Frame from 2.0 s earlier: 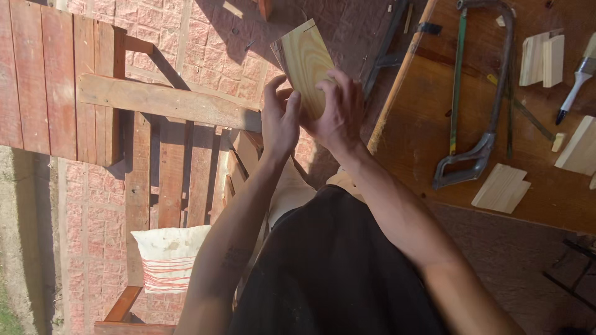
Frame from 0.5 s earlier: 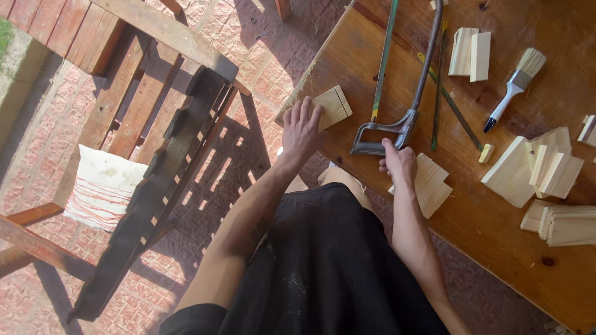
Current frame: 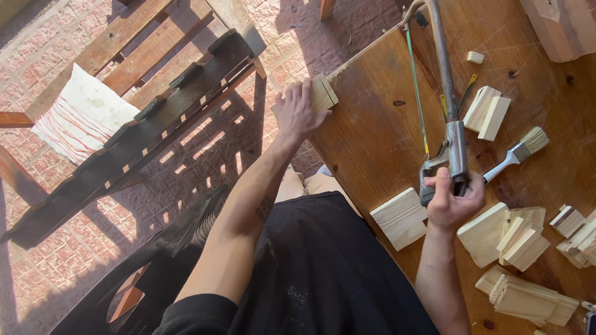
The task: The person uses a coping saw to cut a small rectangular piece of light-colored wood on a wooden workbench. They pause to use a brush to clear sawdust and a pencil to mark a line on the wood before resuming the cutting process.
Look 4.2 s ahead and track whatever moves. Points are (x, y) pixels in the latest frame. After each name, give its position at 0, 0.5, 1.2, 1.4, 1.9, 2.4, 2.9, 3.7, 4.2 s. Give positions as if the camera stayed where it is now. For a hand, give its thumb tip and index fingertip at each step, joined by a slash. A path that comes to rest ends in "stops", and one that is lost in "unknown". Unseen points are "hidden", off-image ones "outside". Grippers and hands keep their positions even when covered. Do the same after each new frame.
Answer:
small rectangular light wood block: (319, 96) (316, 94) (315, 86) (314, 86) (315, 87) (314, 81) (316, 87) stops
metal-framed hacksaw: (445, 110) (350, 108) (325, 88) (358, 117) (312, 59) (341, 93) (318, 54) (313, 49) (343, 96)
left hand: (327, 115)/(308, 79) (328, 114)/(306, 76) (328, 101)/(306, 74) (326, 98)/(306, 75) (330, 99)/(305, 73) (328, 95)/(303, 71) (329, 102)/(305, 74) (331, 93)/(306, 69) (332, 96)/(305, 70)
right hand: (444, 167)/(451, 172) (376, 159)/(387, 141) (340, 138)/(347, 114) (375, 177)/(389, 153) (323, 95)/(333, 68) (350, 155)/(359, 167) (334, 80)/(334, 104) (326, 69)/(325, 101) (364, 148)/(361, 173)

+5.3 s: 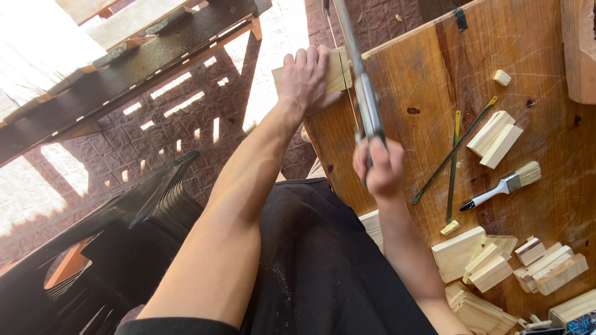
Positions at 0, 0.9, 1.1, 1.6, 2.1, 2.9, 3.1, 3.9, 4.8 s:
metal-framed hacksaw: (359, 79) (359, 59) (349, 35) (387, 134) (352, 31) (357, 45) (361, 47) (349, 23) (355, 42)
left hand: (343, 91)/(317, 53) (342, 93)/(318, 58) (337, 87)/(320, 57) (341, 93)/(321, 56) (324, 77)/(325, 54) (332, 76)/(327, 48) (330, 74)/(327, 50) (343, 84)/(324, 54) (346, 88)/(324, 51)
right hand: (372, 140)/(361, 171) (371, 114)/(359, 149) (358, 83)/(345, 113) (421, 220)/(401, 236) (358, 67)/(344, 102) (362, 95)/(353, 135) (371, 98)/(357, 131) (356, 56)/(343, 89) (367, 76)/(354, 108)

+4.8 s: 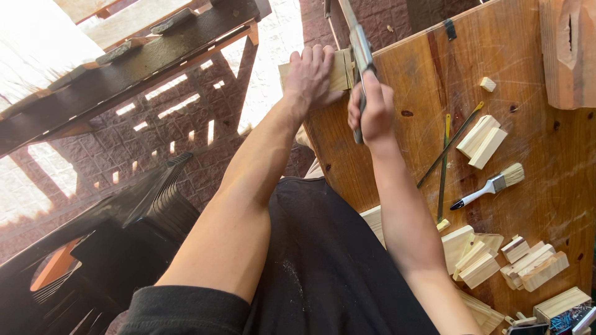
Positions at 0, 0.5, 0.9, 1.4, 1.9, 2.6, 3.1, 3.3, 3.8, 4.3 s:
metal-framed hacksaw: (357, 41) (385, 100) (373, 81) (365, 46) (372, 76) (388, 118) (368, 51) (378, 109) (356, 45) (363, 66)
left hand: (344, 88)/(323, 52) (331, 79)/(324, 53) (343, 90)/(322, 55) stops
right hand: (368, 73)/(355, 105) (407, 163)/(386, 188) (382, 141)/(373, 169) (370, 94)/(362, 120) (376, 137)/(374, 169) (407, 192)/(390, 213) (376, 101)/(359, 138) (395, 183)/(381, 213) (359, 92)/(346, 122) (372, 124)/(355, 153)

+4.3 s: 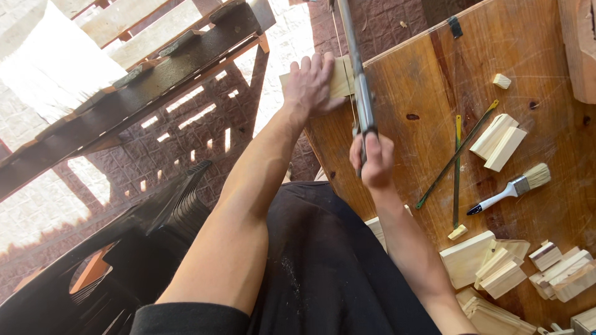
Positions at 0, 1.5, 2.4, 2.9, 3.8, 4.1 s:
metal-framed hacksaw: (359, 76) (355, 62) (369, 93) (355, 79) (356, 81) (376, 139)
right hand: (370, 134)/(356, 163) (351, 114)/(354, 134) (367, 156)/(373, 177) (350, 141)/(359, 166) (354, 144)/(358, 167) (375, 219)/(387, 244)

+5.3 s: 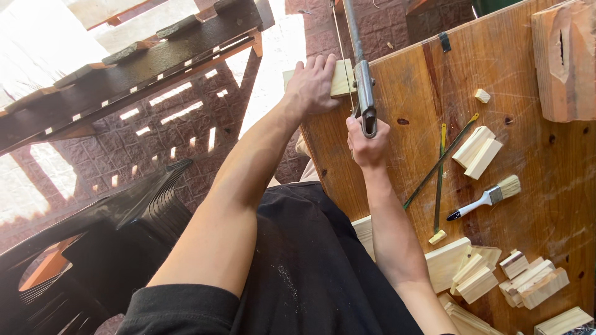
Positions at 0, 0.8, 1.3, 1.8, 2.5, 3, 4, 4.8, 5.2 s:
metal-framed hacksaw: (359, 65) (362, 75) (374, 138) (364, 78) (362, 66) (373, 139) (365, 102) (375, 155) (389, 146)
left hand: (340, 104)/(334, 57) (326, 99)/(334, 62) (326, 94)/(333, 57) (325, 93)/(333, 57) (327, 97)/(332, 63) (327, 98)/(332, 71) (331, 100)/(336, 70) (331, 104)/(335, 76) (336, 102)/(336, 57)
right hand: (349, 119)/(353, 137) (355, 132)/(354, 150) (369, 214)/(366, 227) (356, 136)/(360, 161) (352, 121)/(354, 138) (367, 215)/(367, 229) (357, 163)/(363, 183) (366, 232)/(369, 247) (386, 225)/(387, 239)

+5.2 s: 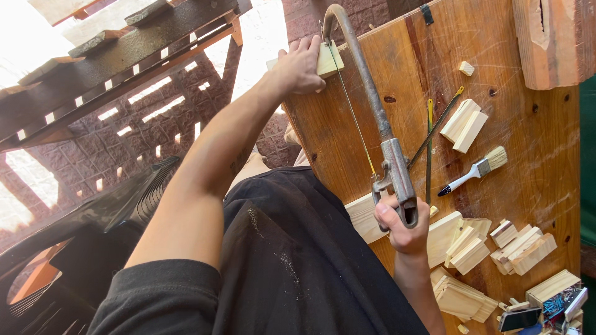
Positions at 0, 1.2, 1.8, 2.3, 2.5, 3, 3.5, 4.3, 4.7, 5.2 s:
small rectangular light wood block: (323, 61) (317, 60) (317, 62) (321, 64) (320, 61) (320, 63) (319, 58) (318, 61) (313, 59) (305, 66)
metal-framed hacksaw: (378, 126) (345, 62) (366, 128) (344, 52) (354, 80) (359, 96) (353, 85) (349, 75) (351, 121) (320, 81)
left hand: (322, 86)/(319, 39) (330, 82)/(311, 48) (328, 83)/(312, 57) (333, 85)/(314, 51) (334, 85)/(312, 53) (329, 88)/(317, 50) (335, 83)/(314, 55) (330, 83)/(313, 45) (330, 80)/(309, 40) (323, 72)/(302, 50)
right hand: (380, 206)/(382, 219) (341, 122)/(347, 143) (368, 208)/(374, 222) (339, 112)/(347, 132) (353, 146)/(357, 166) (353, 165)/(362, 184) (349, 152)/(356, 173) (347, 142)/(357, 160) (357, 201)/(381, 219) (325, 143)/(347, 158)

